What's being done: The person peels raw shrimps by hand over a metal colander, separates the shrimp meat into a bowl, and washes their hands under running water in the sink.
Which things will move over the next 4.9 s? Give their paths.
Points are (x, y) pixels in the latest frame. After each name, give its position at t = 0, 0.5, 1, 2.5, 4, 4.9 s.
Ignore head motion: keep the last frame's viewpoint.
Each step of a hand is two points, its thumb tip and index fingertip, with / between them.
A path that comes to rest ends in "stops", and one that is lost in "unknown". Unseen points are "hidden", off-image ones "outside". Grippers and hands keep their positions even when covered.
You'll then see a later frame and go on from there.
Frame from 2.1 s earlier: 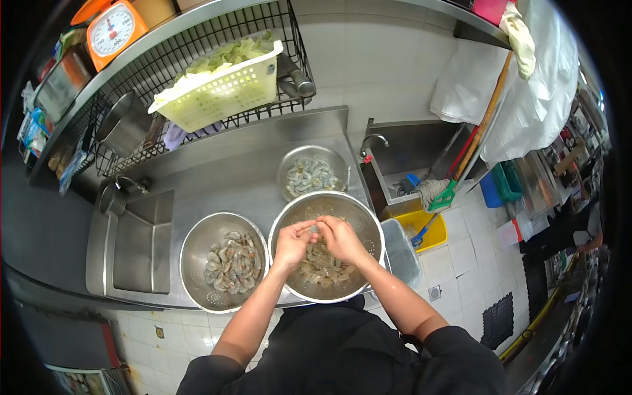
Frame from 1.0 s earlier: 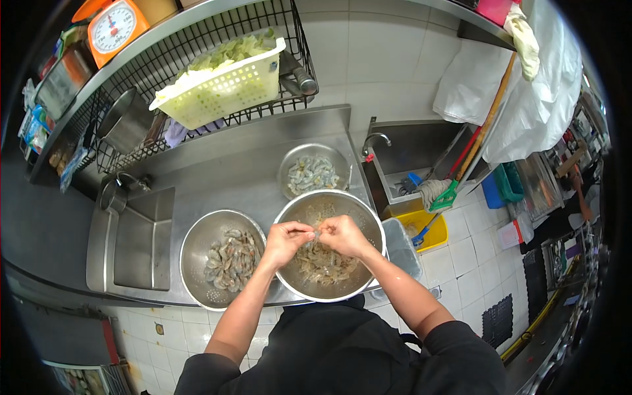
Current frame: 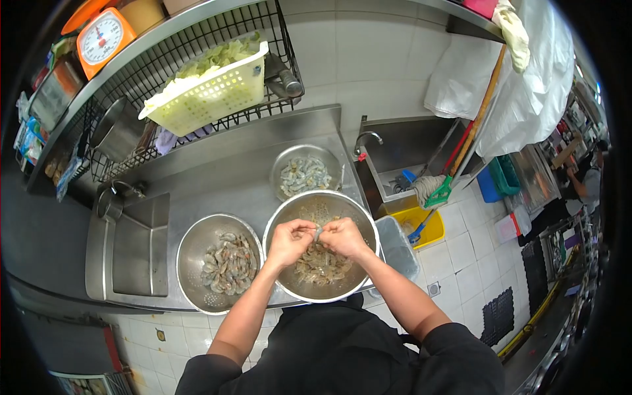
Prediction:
left hand: (312, 230)/(313, 224) (300, 230)/(302, 226) (229, 212)/(228, 211) (309, 219)/(306, 224) (305, 230)/(308, 219) (300, 231)/(300, 228)
right hand: (320, 233)/(321, 236) (327, 230)/(327, 234) (330, 243)/(331, 241) (315, 241)/(317, 235) (319, 233)/(319, 233) (312, 233)/(316, 234)

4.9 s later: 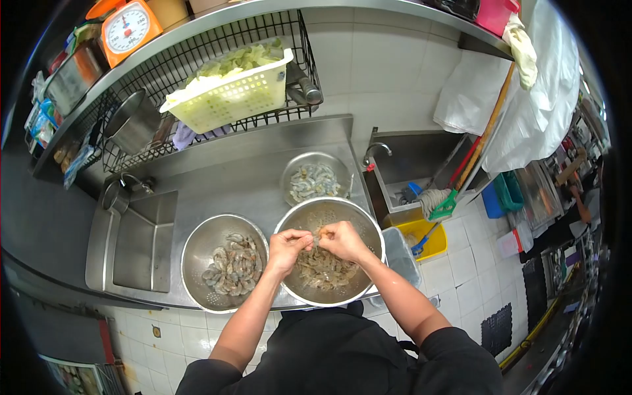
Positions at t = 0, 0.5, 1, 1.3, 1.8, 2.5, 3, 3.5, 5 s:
raw grey shrimp: hidden hidden hidden (289, 229) (298, 228) (308, 235) (312, 235) stops
left hand: (309, 235)/(310, 232) (251, 206)/(253, 204) (224, 249)/(226, 245) (285, 226)/(284, 227) (292, 214)/(298, 220) (302, 221)/(307, 216) (309, 230)/(313, 220) (310, 225)/(311, 221) (304, 225)/(305, 223)
right hand: (321, 237)/(324, 239) (334, 250)/(334, 245) (300, 252)/(298, 241) (288, 241)/(293, 236) (322, 243)/(328, 238) (309, 243)/(311, 241) (328, 240)/(329, 239) (320, 232)/(315, 229) (325, 232)/(322, 230)

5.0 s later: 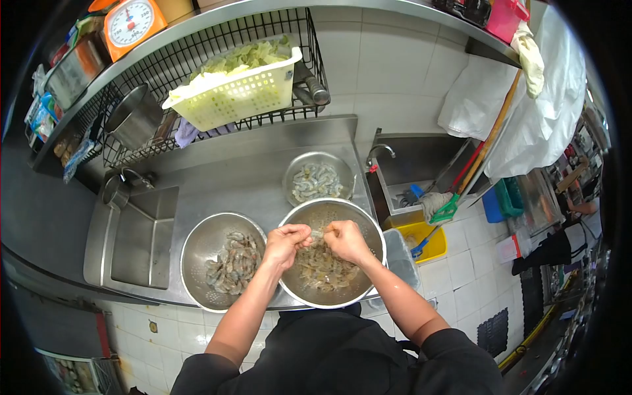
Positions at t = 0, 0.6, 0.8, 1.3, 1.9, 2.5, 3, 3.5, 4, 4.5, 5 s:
raw grey shrimp: hidden hidden hidden (297, 233) (313, 230) (312, 231) (304, 227) (314, 227) (312, 233) hidden hidden
left hand: (307, 226)/(307, 224) (228, 244)/(230, 241) (220, 257)/(221, 253) (294, 226)/(295, 230) (303, 219)/(315, 221) (308, 227)/(311, 220) (301, 219)/(306, 213) (311, 224)/(314, 219) (309, 228)/(310, 224) (289, 177)/(288, 172) (232, 255)/(234, 251)
right hand: (328, 234)/(324, 232) (328, 251)/(334, 250) (318, 256)/(325, 253) (295, 245)/(301, 240) (320, 242)/(321, 236) (313, 244)/(313, 233) (324, 243)/(328, 237) (324, 223)/(319, 221) (316, 229)/(319, 226) (336, 244)/(335, 242) (314, 249)/(317, 249)

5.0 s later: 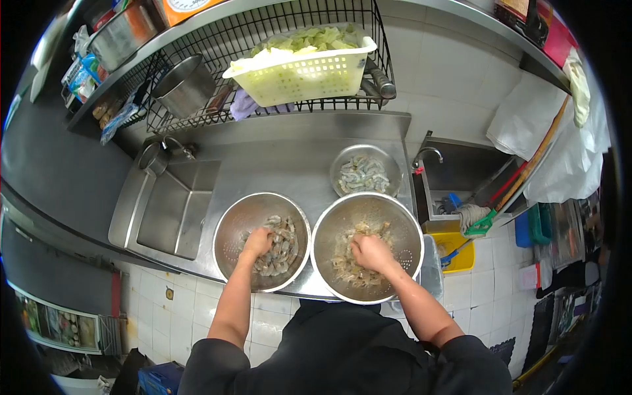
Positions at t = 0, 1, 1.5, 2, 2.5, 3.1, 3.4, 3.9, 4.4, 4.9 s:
raw grey shrimp: (271, 235) (359, 223) (358, 218) (354, 221) (363, 229) (359, 229) (356, 225) (348, 226) (353, 226) (360, 234)
left hand: (269, 236)/(271, 232) (361, 211)/(354, 220) (352, 207)/(361, 208) (349, 215)/(354, 212) (361, 222)/(363, 218) (356, 227)/(360, 219) (352, 223)/(354, 218) (344, 221)/(346, 216) (347, 224)/(346, 220) (355, 232)/(356, 226)
right hand: (354, 242)/(358, 243) (355, 242)/(360, 237) (361, 234)/(364, 225) (350, 235)/(355, 231) (362, 240)/(365, 241) (368, 224)/(365, 220) (363, 225)/(358, 222) (349, 226)/(354, 224) (362, 227)/(362, 225) (364, 230)/(364, 230)

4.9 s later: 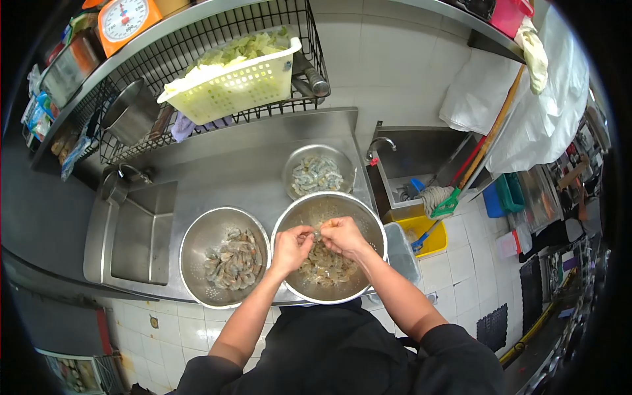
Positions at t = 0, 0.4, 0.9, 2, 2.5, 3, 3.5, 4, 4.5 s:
raw grey shrimp: (317, 235) (306, 202) hidden hidden hidden hidden hidden hidden hidden
raw grey shrimp: hidden hidden (240, 248) (315, 220) (313, 234) (310, 223) (308, 229) (316, 228) (315, 225)
left hand: (311, 234)/(311, 228) (300, 200)/(300, 195) (233, 246)/(241, 241) (316, 217)/(312, 217) (317, 217)/(318, 226) (305, 218)/(311, 211) (304, 222)/(306, 215) (310, 230)/(316, 217) (310, 223)/(314, 215)
right hand: (320, 231)/(321, 231) (337, 240)/(332, 235) (328, 245)/(326, 245) (314, 232)/(317, 226) (315, 235)/(316, 235) (311, 234)/(310, 230) (305, 241)/(309, 239) (324, 227)/(327, 219) (320, 219)/(318, 218)

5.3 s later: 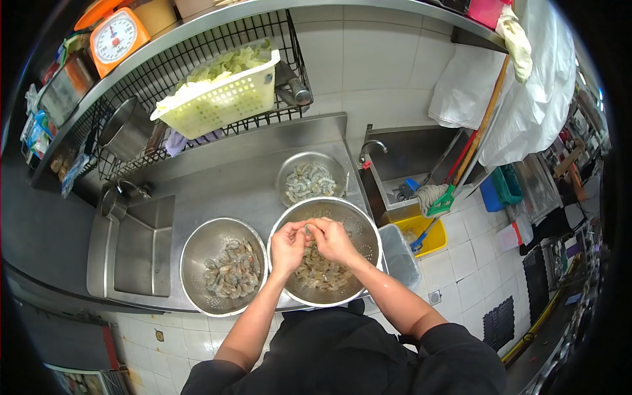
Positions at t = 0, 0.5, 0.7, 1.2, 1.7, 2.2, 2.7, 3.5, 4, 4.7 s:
raw grey shrimp: (307, 229) (308, 231) (309, 231) (305, 230) (306, 233) (308, 241) (309, 238) (316, 231) (349, 156) hidden
left hand: (303, 227)/(305, 221) (303, 228)/(305, 225) (306, 229)/(307, 226) (304, 229)/(303, 221) (304, 228)/(304, 224) (302, 234)/(301, 231) (301, 229)/(299, 227) (295, 227)/(291, 227) (289, 244)/(287, 241) (233, 260)/(230, 255)
right hand: (310, 225)/(307, 220) (315, 227)/(309, 223) (315, 227)/(309, 224) (314, 227)/(308, 221) (307, 235)/(308, 229) (314, 235)/(311, 231) (311, 238)/(310, 231) (317, 230)/(317, 227) (345, 162)/(350, 155) (280, 251)/(283, 250)

